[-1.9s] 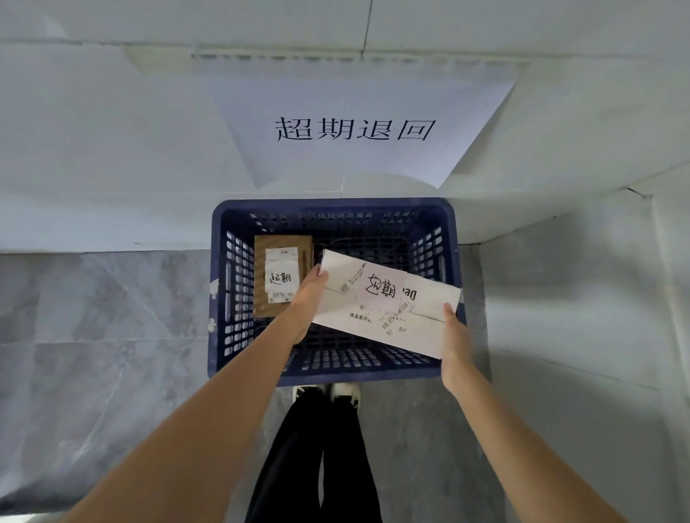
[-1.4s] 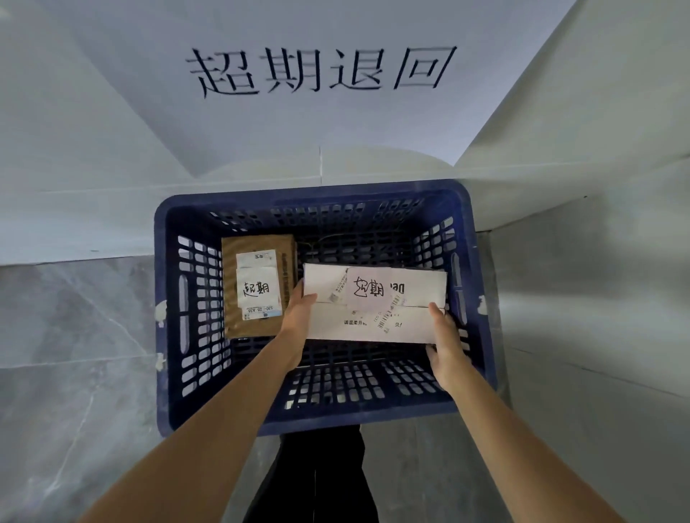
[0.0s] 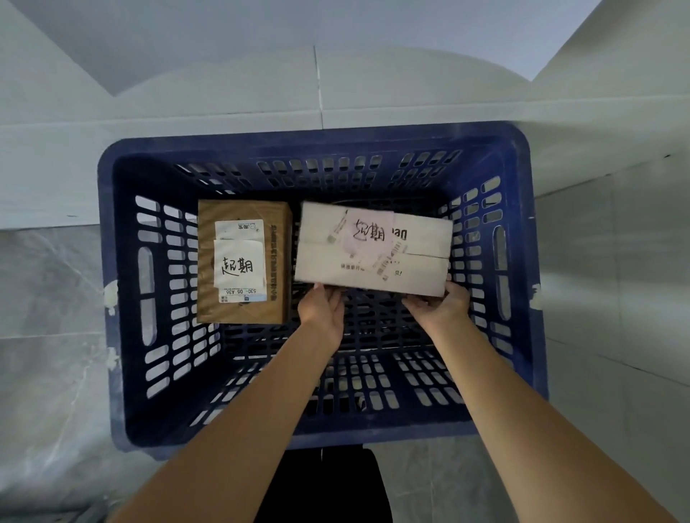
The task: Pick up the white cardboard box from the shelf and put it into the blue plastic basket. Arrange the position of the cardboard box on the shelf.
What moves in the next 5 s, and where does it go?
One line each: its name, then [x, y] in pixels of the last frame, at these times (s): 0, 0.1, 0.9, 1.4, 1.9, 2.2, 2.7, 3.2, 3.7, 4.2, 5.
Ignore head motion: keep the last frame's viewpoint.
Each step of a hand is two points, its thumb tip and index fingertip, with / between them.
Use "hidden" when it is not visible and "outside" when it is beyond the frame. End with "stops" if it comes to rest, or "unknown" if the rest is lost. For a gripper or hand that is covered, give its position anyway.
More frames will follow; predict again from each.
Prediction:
white cardboard box: [373, 249] [375, 245] [378, 234] [376, 241] [376, 241] [376, 241] hidden hidden hidden hidden hidden
left hand: [323, 284]/[328, 286] [322, 266]/[330, 275] [325, 277]/[342, 284] [209, 323]/[132, 149] unknown
right hand: [436, 281]/[425, 272] [436, 278]/[423, 268] [436, 260]/[428, 270] [429, 210]/[517, 93] unknown

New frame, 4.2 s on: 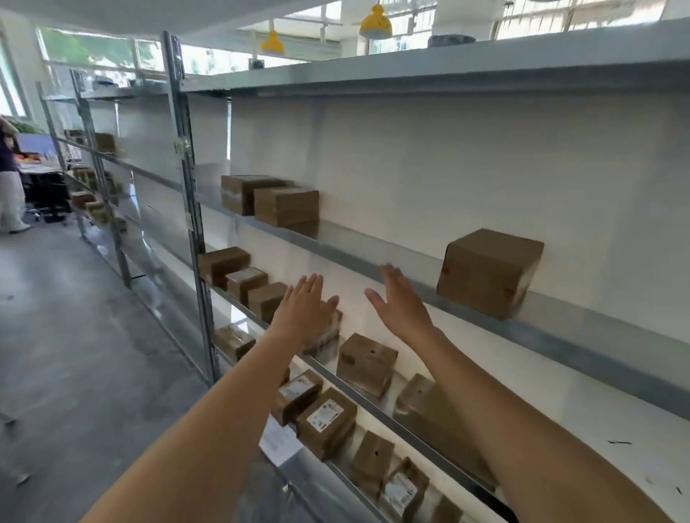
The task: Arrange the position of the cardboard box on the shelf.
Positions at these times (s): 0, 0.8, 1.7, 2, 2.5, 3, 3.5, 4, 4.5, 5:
brown box with red tape: [489, 272] [489, 269] [509, 219] [512, 211] [505, 222] [497, 269] [495, 273] [477, 290] stops
left hand: [334, 297]/[321, 274] [449, 239]/[466, 256] [455, 194]/[484, 205] [460, 181]/[484, 192] [465, 200]/[482, 219] [463, 223]/[472, 245] [466, 221]/[476, 251] [464, 288]/[462, 282] [502, 407]/[506, 405] [541, 437]/[530, 431]
right hand: [367, 289]/[382, 264] [555, 257]/[551, 277] [564, 211]/[531, 224] [562, 196]/[535, 218] [555, 195]/[520, 225] [538, 252]/[518, 255] [532, 250]/[514, 253] [574, 301]/[556, 300] [588, 441]/[579, 446] [590, 477]/[599, 479]

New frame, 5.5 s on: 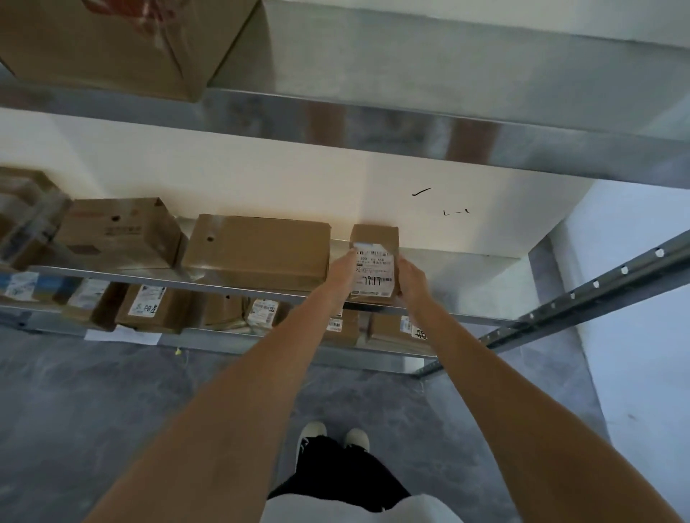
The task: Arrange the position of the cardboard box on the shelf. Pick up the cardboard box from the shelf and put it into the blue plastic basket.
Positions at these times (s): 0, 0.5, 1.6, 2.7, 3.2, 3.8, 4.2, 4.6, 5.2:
long brown box with barcode label: [257, 253] [257, 253] [258, 255] [255, 239] [265, 251] [263, 252] [238, 249] stops
left hand: [356, 252]/[373, 267] [357, 240]/[374, 258] [184, 235]/[195, 244] [167, 228]/[188, 230] [198, 236]/[211, 243] [203, 233]/[215, 242] [128, 187]/[154, 192] [4, 186]/[22, 178] [43, 207]/[74, 216]
right hand: [399, 257]/[386, 272] [408, 250]/[401, 261] [315, 239]/[326, 245] [340, 227]/[330, 247] [331, 242]/[335, 252] [335, 249]/[324, 266] [301, 208]/[320, 226] [127, 194]/[156, 186] [148, 202]/[145, 213]

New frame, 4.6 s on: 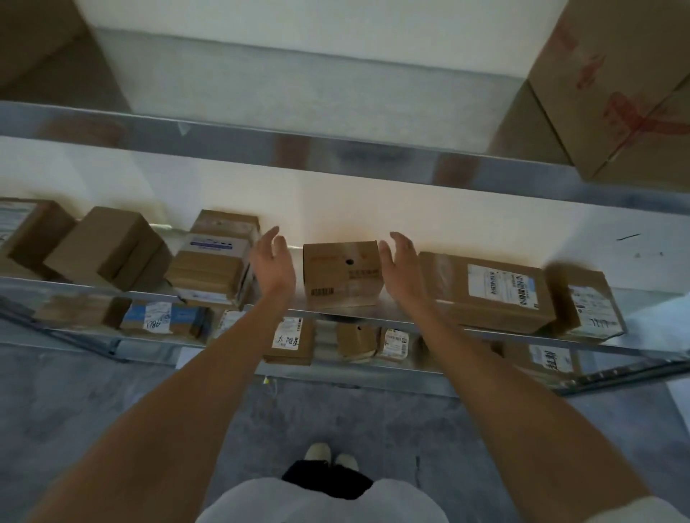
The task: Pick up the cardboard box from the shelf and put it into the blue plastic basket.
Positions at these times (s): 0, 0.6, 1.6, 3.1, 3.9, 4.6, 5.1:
brown box with large handwritten note: [342, 275] [341, 272] [344, 262] [357, 257] [354, 268] [514, 387] outside
left hand: [280, 236]/[281, 227] [291, 253]/[310, 260] [295, 238]/[315, 255] [307, 248]/[323, 244] [307, 245]/[329, 251] [481, 343]/[495, 362] outside
right hand: [381, 242]/[389, 233] [389, 248]/[372, 256] [386, 259]/[373, 266] [405, 237]/[387, 252] [399, 259]/[373, 266] [598, 431]/[550, 412] outside

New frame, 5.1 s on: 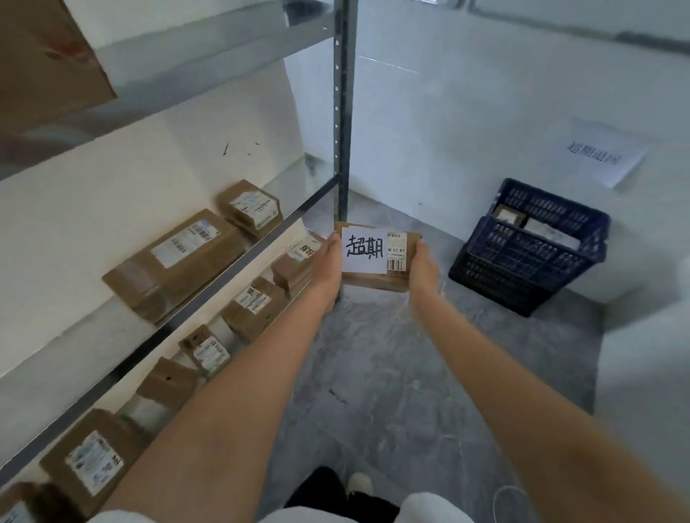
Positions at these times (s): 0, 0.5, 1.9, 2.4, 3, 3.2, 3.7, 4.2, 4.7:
brown box with large handwritten note: [375, 257] [474, 234] [578, 189] [574, 204] [539, 241] [530, 249] [528, 251] [533, 248] [538, 241]
left hand: [336, 239]/[355, 247] [443, 213]/[456, 224] [561, 174]/[560, 186] [561, 190]/[564, 196] [527, 227]/[525, 234] [518, 237]/[516, 243] [515, 240]/[513, 245] [521, 236]/[513, 239] [551, 198]/[545, 191]
right hand: [422, 244]/[403, 254] [516, 235]/[499, 241] [607, 189]/[597, 191] [596, 203]/[586, 210] [557, 243]/[549, 242] [547, 251]/[539, 248] [545, 251]/[537, 251] [552, 248]/[546, 254] [583, 211]/[591, 213]

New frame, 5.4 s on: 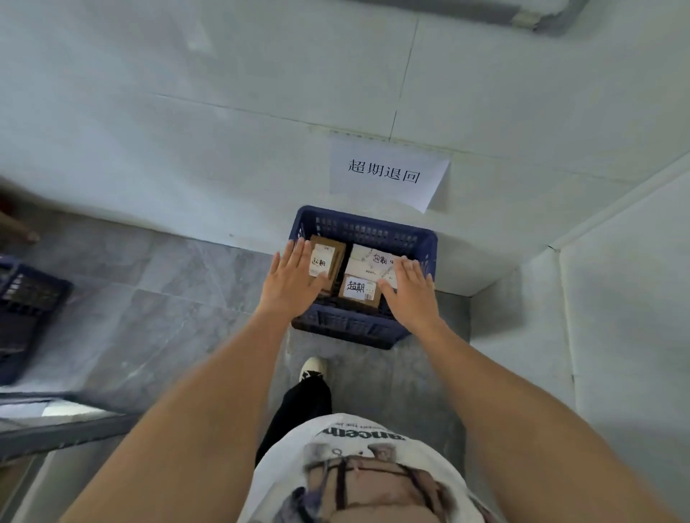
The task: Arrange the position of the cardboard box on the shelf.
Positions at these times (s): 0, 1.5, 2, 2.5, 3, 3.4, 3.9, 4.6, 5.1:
right hand: [383, 279]/[399, 258] outside unknown

